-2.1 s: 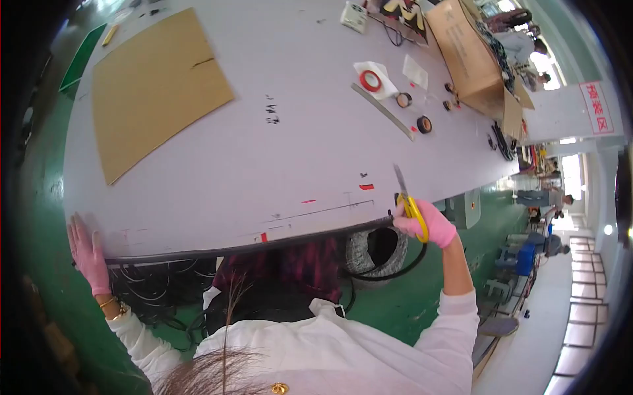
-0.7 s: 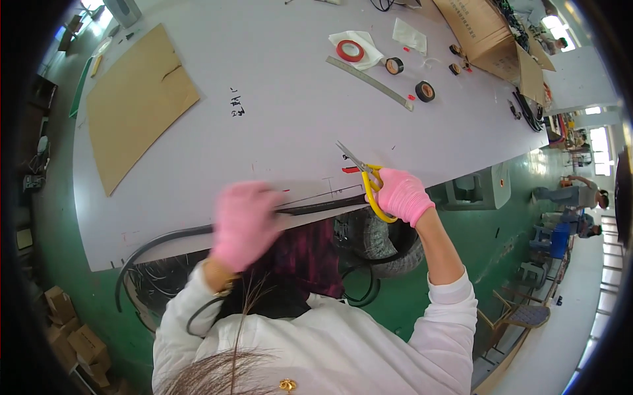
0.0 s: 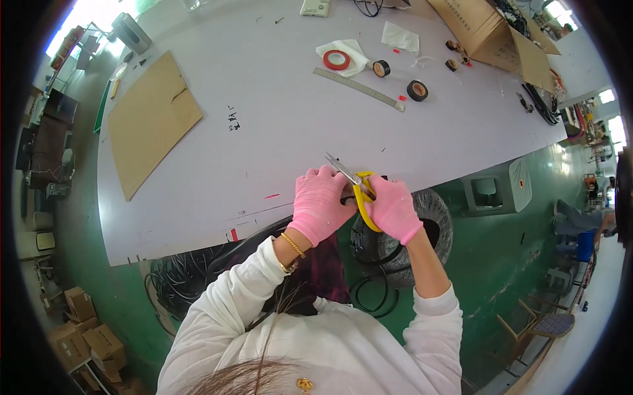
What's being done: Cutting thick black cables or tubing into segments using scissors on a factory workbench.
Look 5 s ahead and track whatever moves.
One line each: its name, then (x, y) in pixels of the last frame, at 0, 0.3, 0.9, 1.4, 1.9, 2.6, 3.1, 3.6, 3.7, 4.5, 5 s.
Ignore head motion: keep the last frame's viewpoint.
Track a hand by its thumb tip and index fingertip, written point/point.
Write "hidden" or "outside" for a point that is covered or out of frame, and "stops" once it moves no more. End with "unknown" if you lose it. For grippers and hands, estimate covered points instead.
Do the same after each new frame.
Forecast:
yellow-handled scissors: (358, 188) (411, 246) (321, 281) (320, 282) (317, 288) (317, 273) (228, 263) (272, 248) (266, 221) (289, 169) (265, 185)
long black tubing: (346, 199) (341, 220) (323, 243) (320, 241) (324, 256) (275, 260) (178, 242) (171, 240) (162, 234) (176, 225) (169, 232)
left hand: (352, 194)/(343, 184) (322, 224)/(323, 221) (307, 249)/(307, 247) (302, 249)/(304, 243) (297, 261)/(325, 252) (201, 267)/(220, 253) (162, 206)/(173, 202) (113, 233)/(114, 227) (112, 233)/(111, 228) (131, 228)/(132, 238) (126, 226)/(132, 239)
right hand: (362, 200)/(371, 190) (381, 239)/(390, 244) (296, 291)/(317, 281) (309, 283)/(311, 281) (302, 292)/(307, 296) (316, 254)/(314, 257) (235, 239)/(231, 252) (253, 254)/(252, 240) (249, 242)/(249, 229) (288, 203)/(281, 186) (274, 215)/(272, 213)

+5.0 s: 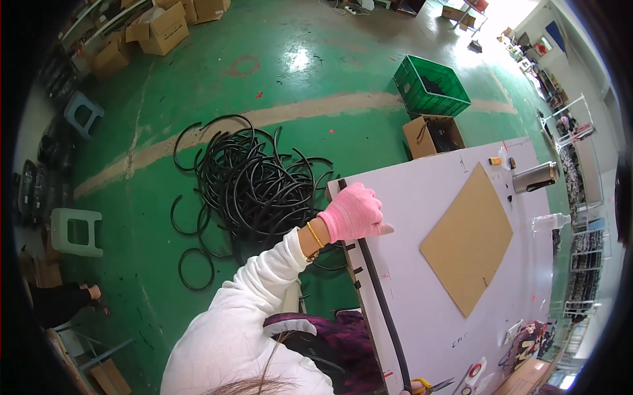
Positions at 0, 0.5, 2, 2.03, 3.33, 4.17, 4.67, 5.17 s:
yellow-handled scissors: (425, 387) (432, 387) outside outside outside outside outside outside
long black tubing: (382, 296) (386, 295) (377, 357) (376, 357) (376, 358) (382, 377) outside outside
left hand: (389, 230)/(363, 223) (391, 228)/(365, 222) (361, 173)/(375, 153) (361, 173)/(375, 153) (363, 176)/(379, 157) outside outside outside
right hand: (404, 392)/(405, 390) (408, 393)/(410, 394) outside outside outside outside outside outside

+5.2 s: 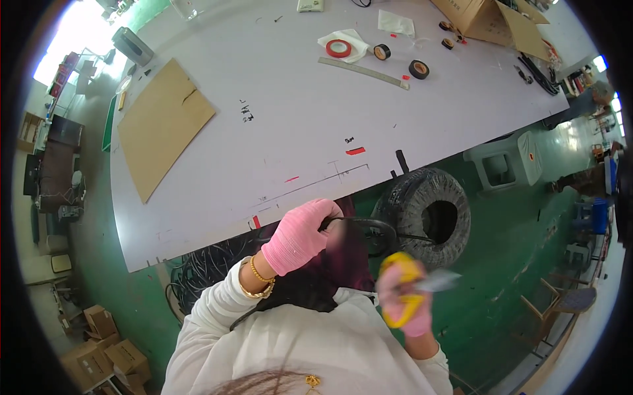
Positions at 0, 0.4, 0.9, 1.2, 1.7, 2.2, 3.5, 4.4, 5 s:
yellow-handled scissors: (410, 287) (343, 271) (344, 269) (343, 270) (337, 277) (388, 289) (302, 176) (295, 155) (302, 163)
long black tubing: (354, 220) (343, 227) (342, 225) (343, 224) (342, 236) (340, 235) (173, 232) (191, 222) (193, 231)
left hand: (334, 222)/(336, 219) (326, 232)/(328, 228) (325, 232)/(325, 228) (322, 232)/(328, 221) (316, 251)/(351, 237) (305, 251)/(340, 235) (129, 237)/(122, 248) (147, 228)/(152, 239) (149, 234)/(149, 246)
right hand: (403, 291)/(410, 284) (347, 258)/(334, 261) (338, 263)/(339, 266) (324, 274)/(332, 272) (317, 283)/(329, 287) (359, 289)/(369, 275) (297, 208)/(293, 191) (302, 181)/(300, 182) (308, 191)/(304, 192)

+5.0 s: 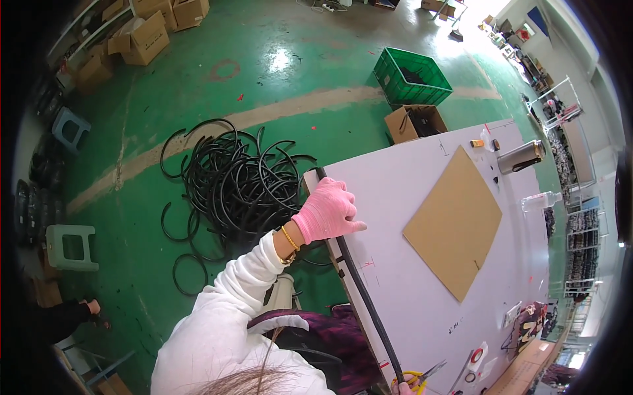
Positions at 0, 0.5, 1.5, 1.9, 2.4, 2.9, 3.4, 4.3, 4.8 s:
yellow-handled scissors: (420, 379) (413, 387) outside outside outside (400, 394) outside outside outside
long black tubing: (364, 291) (367, 300) (371, 350) (359, 340) (381, 348) (388, 353) (394, 358) outside outside
left hand: (360, 227)/(341, 221) (359, 228)/(356, 209) (334, 173)/(347, 148) unknown
right hand: (401, 383)/(399, 379) (396, 385)/(397, 382) outside outside outside outside outside outside outside/(338, 394)

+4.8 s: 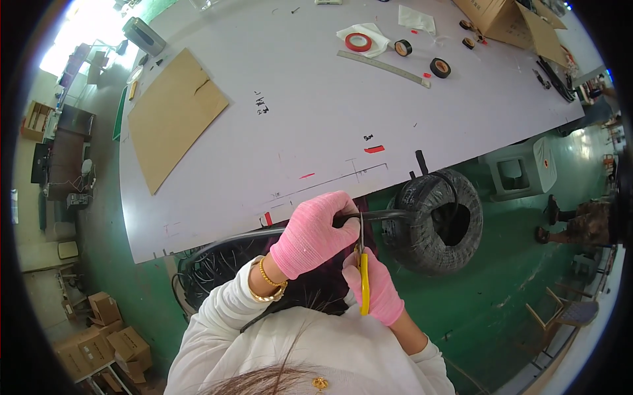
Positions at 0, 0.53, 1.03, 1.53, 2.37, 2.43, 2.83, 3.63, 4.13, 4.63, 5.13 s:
yellow-handled scissors: (363, 265) (363, 271) (364, 273) (437, 281) (281, 241) (274, 258) (338, 233) (277, 212) (274, 191) (288, 199) (285, 221)
long black tubing: (342, 219) (369, 225) (378, 230) (378, 245) (190, 258) (190, 252) (190, 251) (194, 233) (194, 227) (195, 228) (216, 239)
left hand: (350, 222)/(350, 217) (346, 229)/(372, 209) (350, 236)/(383, 224) (346, 246)/(378, 237) (130, 224)/(147, 231) (121, 213)/(134, 221) (118, 235)/(128, 240) (154, 219)/(156, 233) (151, 219)/(155, 232) (151, 222)/(151, 237) (147, 230)/(142, 228)
right hand: (343, 262)/(341, 265) (353, 265)/(346, 272) (349, 277)/(349, 280) (385, 280)/(404, 273) (259, 269)/(279, 255) (263, 278)/(277, 266) (322, 246)/(327, 242) (268, 219)/(269, 206) (267, 209)/(279, 200) (274, 208)/(280, 200) (283, 230)/(280, 216)

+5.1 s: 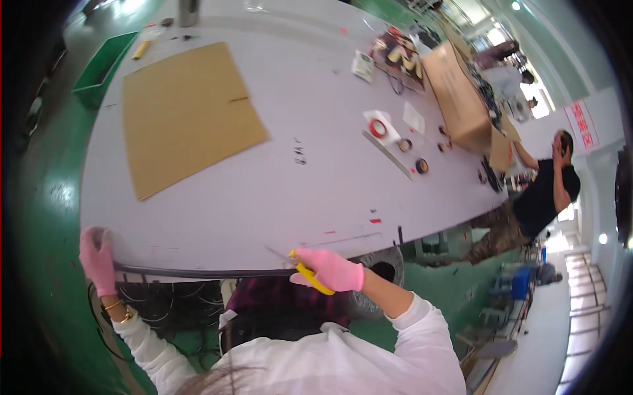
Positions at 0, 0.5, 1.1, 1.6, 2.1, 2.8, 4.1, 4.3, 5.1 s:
yellow-handled scissors: (302, 268) (403, 239) (382, 237) (379, 236) (378, 233) (381, 235) (347, 302) (348, 303) (359, 322)
long black tubing: (213, 274) (278, 268) (274, 266) (274, 265) (267, 259) (371, 237) (368, 268) (368, 267) (374, 277)
left hand: (103, 235)/(97, 231) (89, 234)/(84, 229) (86, 234)/(82, 230) (87, 233)/(82, 229) (334, 247)/(332, 240) (372, 239)/(367, 230) (354, 272)/(354, 269) (353, 272)/(354, 267) (357, 282)/(371, 275)
right hand: (300, 275)/(296, 262) (395, 247)/(400, 248) (381, 241)/(389, 236) (379, 238)/(387, 235) (380, 236)/(386, 234) (381, 240)/(385, 233) (337, 305)/(334, 304) (337, 303)/(335, 304) (352, 328)/(351, 325)

